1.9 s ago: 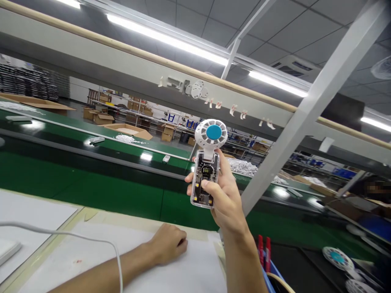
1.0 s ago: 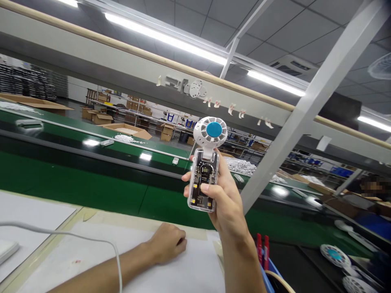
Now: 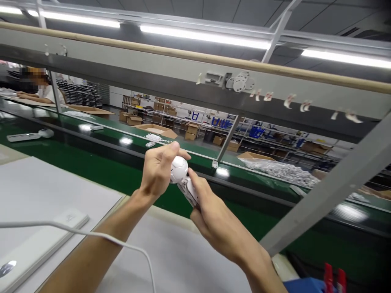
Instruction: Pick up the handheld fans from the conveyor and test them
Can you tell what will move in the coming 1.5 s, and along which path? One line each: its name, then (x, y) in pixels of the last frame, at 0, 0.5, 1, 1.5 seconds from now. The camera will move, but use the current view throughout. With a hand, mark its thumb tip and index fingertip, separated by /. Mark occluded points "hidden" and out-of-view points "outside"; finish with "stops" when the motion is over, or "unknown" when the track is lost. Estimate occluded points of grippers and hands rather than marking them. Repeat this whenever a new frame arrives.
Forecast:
white handheld fan with blue center: (185, 181) (177, 183) (175, 185) (174, 186)
left hand: (175, 141)/(190, 158) (175, 138)/(183, 162) (176, 137)/(180, 164) (175, 136)/(180, 165)
right hand: (198, 210)/(186, 168) (188, 210)/(181, 169) (181, 209)/(179, 171) (181, 211)/(180, 171)

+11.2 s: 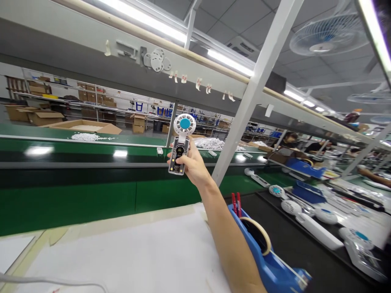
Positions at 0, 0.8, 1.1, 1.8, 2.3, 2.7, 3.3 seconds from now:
white handheld fan with blue center: (181, 145) (187, 142) (179, 149) (174, 154) (175, 155) (171, 162) (172, 155)
right hand: (179, 159)/(181, 136) (180, 160)/(181, 137) (173, 170)/(169, 144) (167, 175)/(164, 140) (167, 171)/(160, 144) (165, 176)/(159, 158) (159, 177)/(166, 144)

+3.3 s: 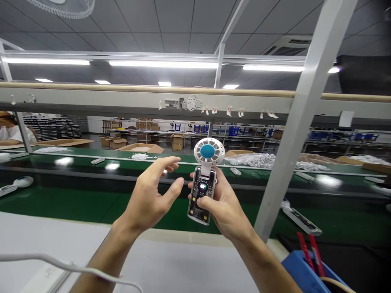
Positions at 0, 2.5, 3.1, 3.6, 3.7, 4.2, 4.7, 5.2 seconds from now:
white handheld fan with blue center: (205, 180) (167, 207) stops
white handheld fan with blue center: (300, 218) (300, 218) (224, 211) (208, 177) (209, 174) (205, 178) (202, 178) (200, 180)
left hand: (180, 180)/(181, 160) (174, 184)/(176, 184) (178, 188)/(178, 191) (185, 193)/(183, 197) (186, 195)/(184, 199) (198, 222)/(196, 165) (200, 228)/(197, 164) (199, 229)/(197, 166)

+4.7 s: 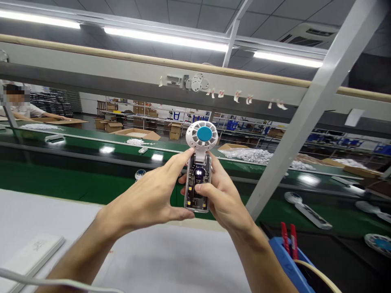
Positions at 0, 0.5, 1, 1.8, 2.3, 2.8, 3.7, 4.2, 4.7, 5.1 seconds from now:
white handheld fan with blue center: (199, 166) (194, 168) (187, 169) (209, 166) (190, 181) (176, 191) (154, 189) (145, 181) (134, 184) (127, 181)
white handheld fan with blue center: (307, 210) (307, 210) (307, 210) (307, 210) (307, 210) (307, 210) (236, 196) (228, 194) (209, 186) (204, 166)
left hand: (193, 214)/(196, 150) (192, 215)/(196, 152) (192, 216)/(197, 153) (170, 173)/(174, 169) (158, 159)/(161, 169) (182, 162)/(194, 163) (162, 160)/(163, 174) (154, 175)/(151, 161) (142, 181)/(139, 172) (172, 165)/(171, 153)
right hand: (193, 185)/(197, 148) (193, 191)/(191, 152) (192, 187)/(192, 154) (197, 169)/(203, 168) unknown

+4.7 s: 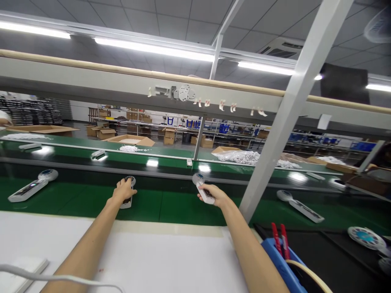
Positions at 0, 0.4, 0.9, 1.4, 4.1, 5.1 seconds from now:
white handheld fan with blue center: (128, 192) (67, 184) stops
white handheld fan with blue center: (203, 190) (196, 170) (190, 167) (188, 170) (203, 190) (202, 182)
left hand: (136, 189)/(133, 179) (165, 171)/(164, 159) (189, 211)/(187, 155) (188, 214)/(186, 157) (179, 201)/(187, 175) (189, 194)/(199, 184)
right hand: (200, 187)/(200, 189) (195, 174)/(193, 163) (187, 179)/(195, 151) (186, 182)/(192, 152) (196, 167)/(199, 172) (193, 167)/(189, 172)

